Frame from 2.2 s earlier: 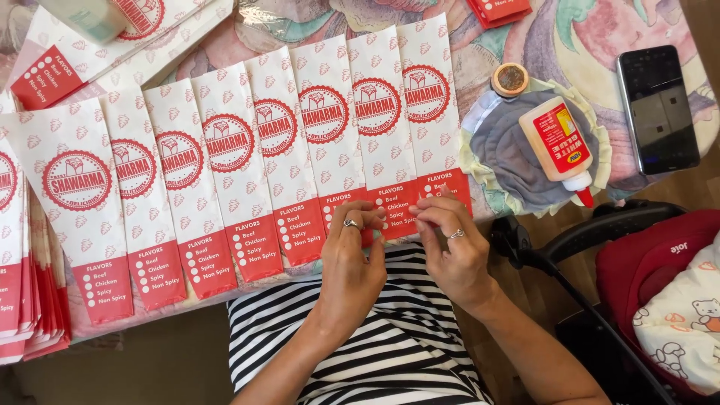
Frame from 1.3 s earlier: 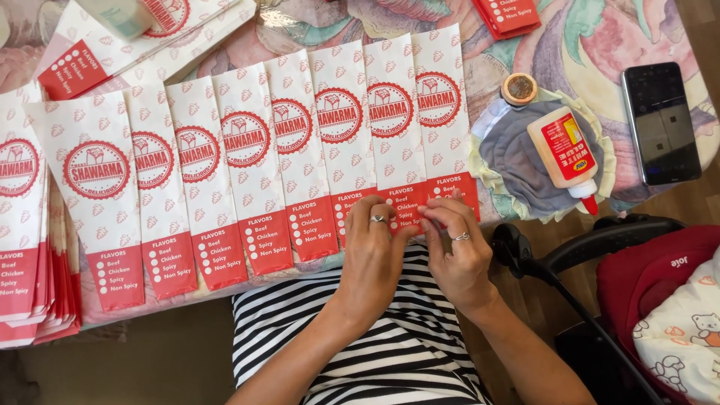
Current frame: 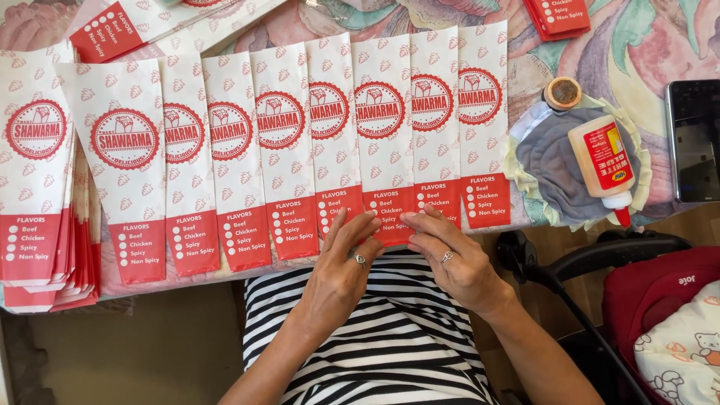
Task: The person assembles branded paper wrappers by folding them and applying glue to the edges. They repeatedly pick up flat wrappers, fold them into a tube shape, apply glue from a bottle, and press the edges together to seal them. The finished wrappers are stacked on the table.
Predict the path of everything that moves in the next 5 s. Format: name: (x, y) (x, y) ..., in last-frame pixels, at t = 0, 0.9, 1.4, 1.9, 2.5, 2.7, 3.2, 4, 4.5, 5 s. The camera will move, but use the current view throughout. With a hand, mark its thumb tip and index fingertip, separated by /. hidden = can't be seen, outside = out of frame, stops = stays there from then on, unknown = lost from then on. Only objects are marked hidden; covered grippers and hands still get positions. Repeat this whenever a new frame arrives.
left hand: (379, 249)/(381, 243) (373, 235)/(377, 222) (378, 230)/(376, 219) (399, 221)/(386, 212) (372, 242)/(388, 226) (343, 261)/(367, 246) (332, 254)/(332, 243) (334, 241)/(327, 241) (312, 242)/(320, 229) (334, 237)/(323, 228)
right hand: (408, 241)/(405, 237) (408, 226)/(406, 223) (409, 224)/(409, 221) (409, 225)/(408, 219) (411, 228)/(407, 224) (410, 236)/(401, 224) (356, 251)/(353, 242) (350, 237)/(362, 242) (361, 231)/(356, 226) (351, 231)/(350, 223)

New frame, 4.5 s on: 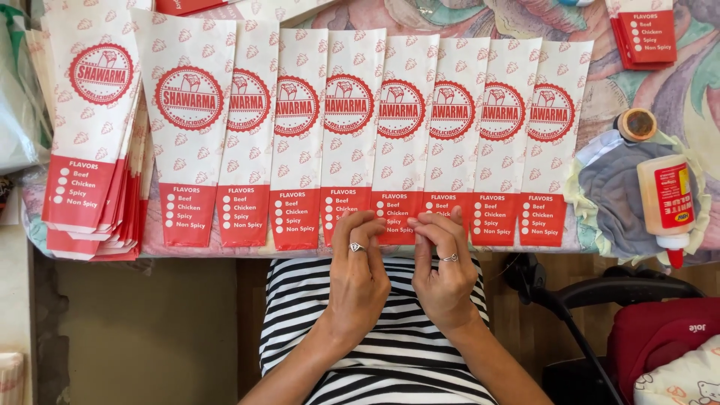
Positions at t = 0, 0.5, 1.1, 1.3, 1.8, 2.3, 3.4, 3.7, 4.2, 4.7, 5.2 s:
left hand: (370, 236)/(381, 224) (389, 233)/(382, 223) (331, 256)/(330, 244) (330, 252)/(329, 236) (325, 250)/(326, 244) (328, 241)/(325, 240) (325, 235)/(312, 226) (314, 236)/(318, 228) (273, 252)/(266, 243) (269, 244)/(266, 242) (267, 237)/(258, 228)
right hand: (420, 232)/(417, 226) (409, 230)/(411, 222) (362, 255)/(360, 237) (353, 248)/(352, 240) (357, 250)/(354, 247) (355, 240)/(361, 243) (341, 236)/(352, 223) (357, 236)/(351, 227) (301, 252)/(298, 241) (299, 243)/(303, 240) (288, 235)/(298, 228)

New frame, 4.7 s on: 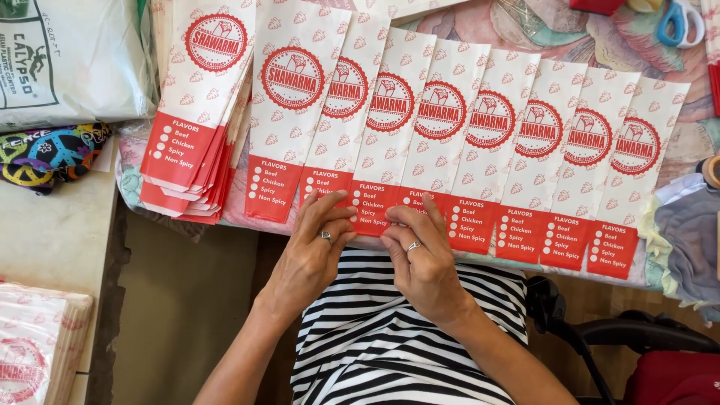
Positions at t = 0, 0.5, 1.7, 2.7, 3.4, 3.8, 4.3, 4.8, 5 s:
left hand: (355, 230)/(350, 228) (352, 224)/(349, 214) (329, 237)/(315, 227) (300, 220)/(296, 223) (300, 214)/(289, 212) (289, 212)/(286, 207) (256, 220)/(262, 219) (240, 225)/(235, 202) (240, 224)/(241, 217)
right hand: (383, 234)/(385, 232) (372, 226)/(384, 220) (377, 229)/(364, 214) (324, 225)/(331, 227) (315, 217)/(327, 211) (330, 218)/(328, 214) (326, 221)/(321, 210) (266, 230)/(263, 215) (268, 230)/(269, 219)

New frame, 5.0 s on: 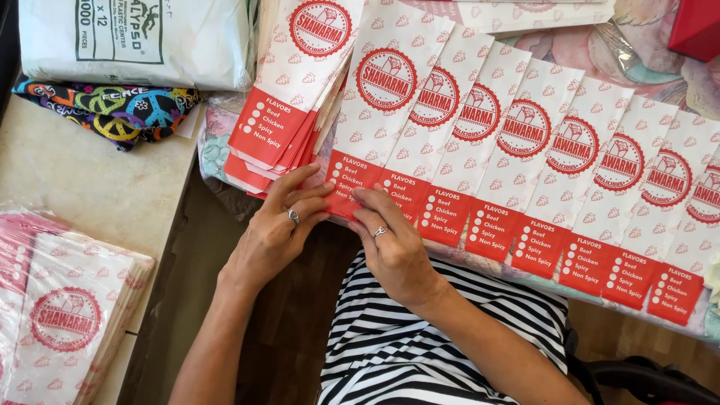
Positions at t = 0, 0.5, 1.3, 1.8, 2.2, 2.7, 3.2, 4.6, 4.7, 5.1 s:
left hand: (325, 210)/(328, 204) (332, 198)/(325, 200) (331, 192)/(323, 188) (348, 201)/(323, 186) (326, 183)/(329, 180) (399, 217)/(397, 215) outside outside outside outside
right hand: (351, 221)/(353, 210) (349, 208)/(356, 213) (338, 203)/(355, 200) (356, 210)/(358, 199) (359, 209)/(369, 199) (433, 230)/(443, 208) outside outside outside outside

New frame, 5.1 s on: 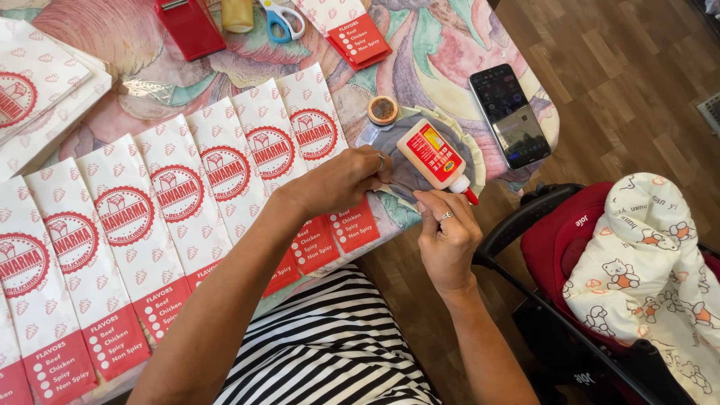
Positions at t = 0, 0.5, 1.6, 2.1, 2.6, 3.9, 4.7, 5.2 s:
bunch of red and white shawarma wrappers: (163, 234) (163, 234) (163, 234) (163, 234) (172, 232) (211, 212) (188, 225) (156, 234)
left hand: (387, 183)/(381, 183) (394, 183)/(385, 191) (361, 182)/(362, 188) (86, 278)/(51, 337) (35, 307)/outside (158, 270)/(47, 254) (164, 299)/(106, 259) (75, 305)/(54, 272)
right hand: (423, 196)/(417, 195) (410, 197)/(414, 196) (418, 199)/(417, 196) (405, 199)/(423, 210) (300, 291)/(301, 239) (281, 176)/(304, 144) (257, 219)/(251, 165) (176, 92)/(189, 66)

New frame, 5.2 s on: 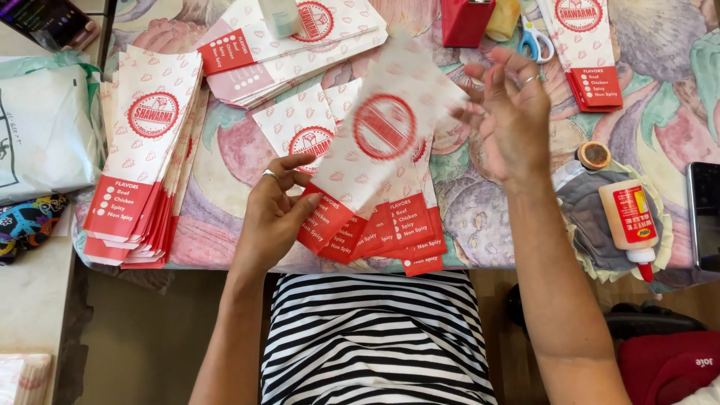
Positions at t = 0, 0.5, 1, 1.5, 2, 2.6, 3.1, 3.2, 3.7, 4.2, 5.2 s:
bunch of red and white shawarma wrappers: (366, 169) (367, 171) (369, 167) (377, 162) (379, 163) (380, 158) (357, 156) (357, 160) (370, 150) (382, 154) (408, 193)
left hand: (316, 192)/(313, 161) (334, 207)/(309, 173) (330, 175)/(296, 149) (351, 175)/(320, 152) (379, 193)/(350, 168) (385, 196)/(362, 171) (390, 177)/(372, 152) (389, 180)/(368, 157) (385, 187)/(358, 162) (382, 183)/(359, 153) (342, 194)/(316, 166)
right hand: (492, 71)/(491, 55) (419, 150)/(444, 126) (412, 144)/(441, 106) (411, 147)/(447, 113) (403, 159)/(434, 130) (390, 178)/(414, 135) (428, 153)/(436, 170) (425, 169)/(435, 168) (451, 172)/(453, 172) (461, 194)/(466, 199) (474, 194)/(501, 169)

